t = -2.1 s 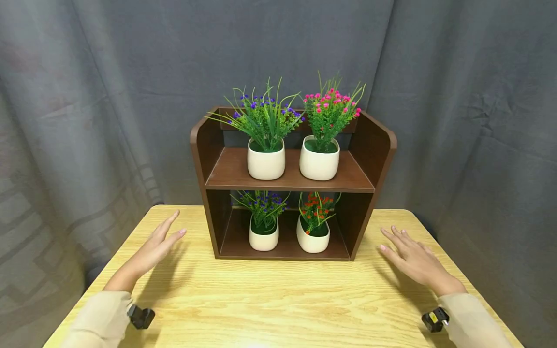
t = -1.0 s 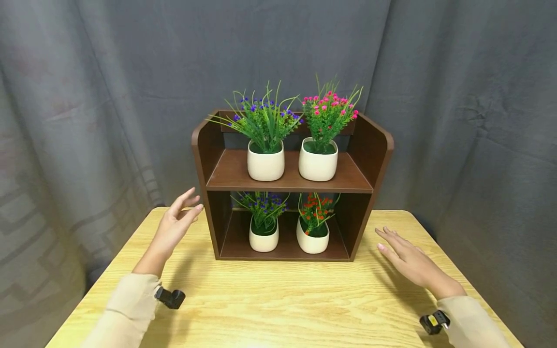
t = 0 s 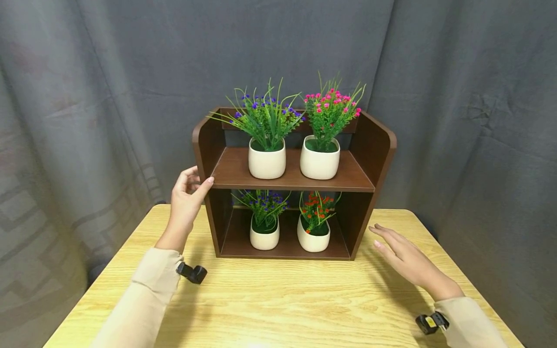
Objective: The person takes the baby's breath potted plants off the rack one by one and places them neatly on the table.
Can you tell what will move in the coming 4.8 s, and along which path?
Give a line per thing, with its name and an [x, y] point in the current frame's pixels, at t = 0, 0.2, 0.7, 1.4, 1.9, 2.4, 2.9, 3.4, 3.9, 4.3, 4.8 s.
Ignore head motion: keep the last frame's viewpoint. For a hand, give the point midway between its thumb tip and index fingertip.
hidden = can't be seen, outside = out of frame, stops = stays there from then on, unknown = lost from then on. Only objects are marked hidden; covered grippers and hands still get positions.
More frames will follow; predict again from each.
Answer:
right hand: [378, 238] [377, 236] [375, 228] [359, 212] [344, 192] [339, 169] [338, 150] [332, 144] stops

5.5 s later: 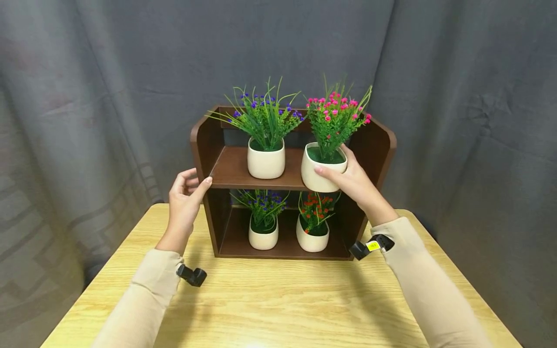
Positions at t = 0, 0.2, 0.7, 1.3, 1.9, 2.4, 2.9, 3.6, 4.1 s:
pink-flowered plant in white pot: [327, 150] [330, 151] [337, 156] [351, 164] [370, 172] [386, 183] [402, 201] [420, 220] [425, 240]
right hand: [332, 152] [333, 154] [340, 160] [356, 171] [375, 179] [394, 194] [408, 213] [425, 228] [433, 244]

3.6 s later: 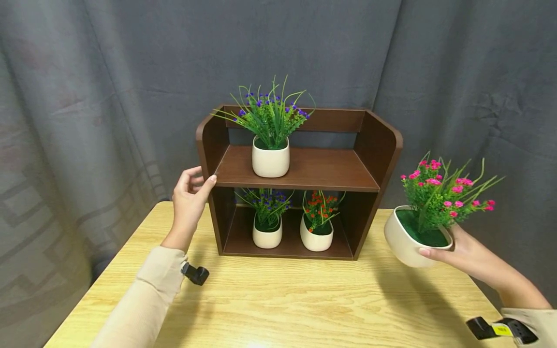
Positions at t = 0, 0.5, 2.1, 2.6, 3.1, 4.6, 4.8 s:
pink-flowered plant in white pot: [426, 220] [431, 241] hidden hidden hidden [442, 269] [442, 269]
right hand: [431, 228] [440, 245] unknown

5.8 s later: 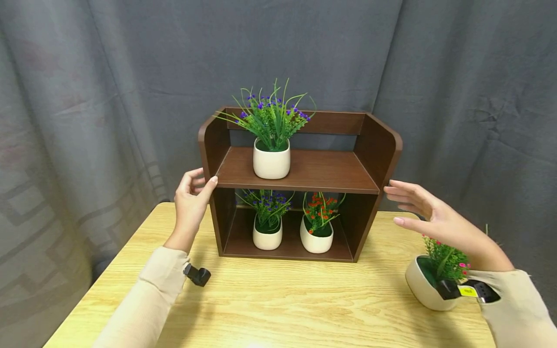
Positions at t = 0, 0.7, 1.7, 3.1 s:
right hand: [400, 202] [361, 187] [311, 168] [283, 147]

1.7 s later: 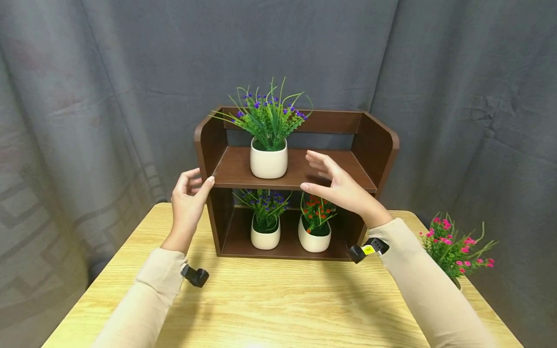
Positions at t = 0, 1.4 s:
right hand: [309, 168] [281, 147]

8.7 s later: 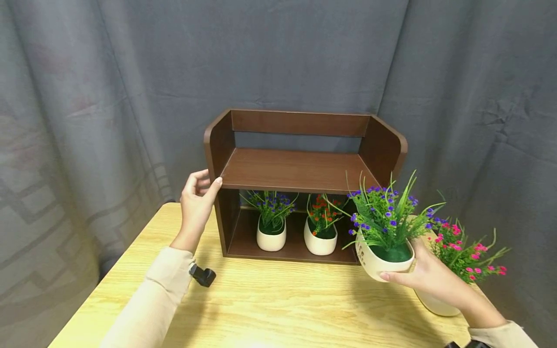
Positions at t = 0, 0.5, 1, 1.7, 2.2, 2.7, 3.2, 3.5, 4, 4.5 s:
purple-flowered plant in white lettered pot: [389, 241] [389, 259] [387, 269] [385, 278] stops
right hand: [400, 255] [402, 273] [394, 277] [394, 282] [394, 284] [395, 286] [400, 296] [411, 281] [418, 253] [417, 229]

